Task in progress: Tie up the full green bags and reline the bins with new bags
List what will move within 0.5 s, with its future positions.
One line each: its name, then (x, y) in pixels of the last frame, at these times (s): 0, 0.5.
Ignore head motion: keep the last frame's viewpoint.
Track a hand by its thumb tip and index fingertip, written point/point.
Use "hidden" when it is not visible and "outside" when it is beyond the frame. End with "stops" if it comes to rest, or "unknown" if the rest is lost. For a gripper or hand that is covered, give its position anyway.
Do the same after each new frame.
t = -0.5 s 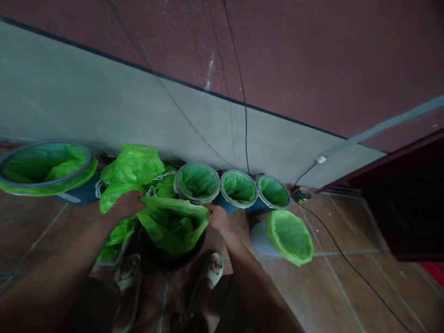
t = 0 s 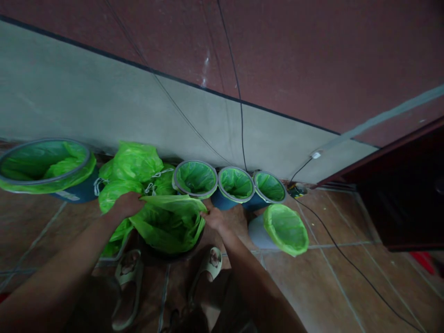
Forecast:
right hand: (202, 213)/(203, 212) (189, 216)/(194, 195)

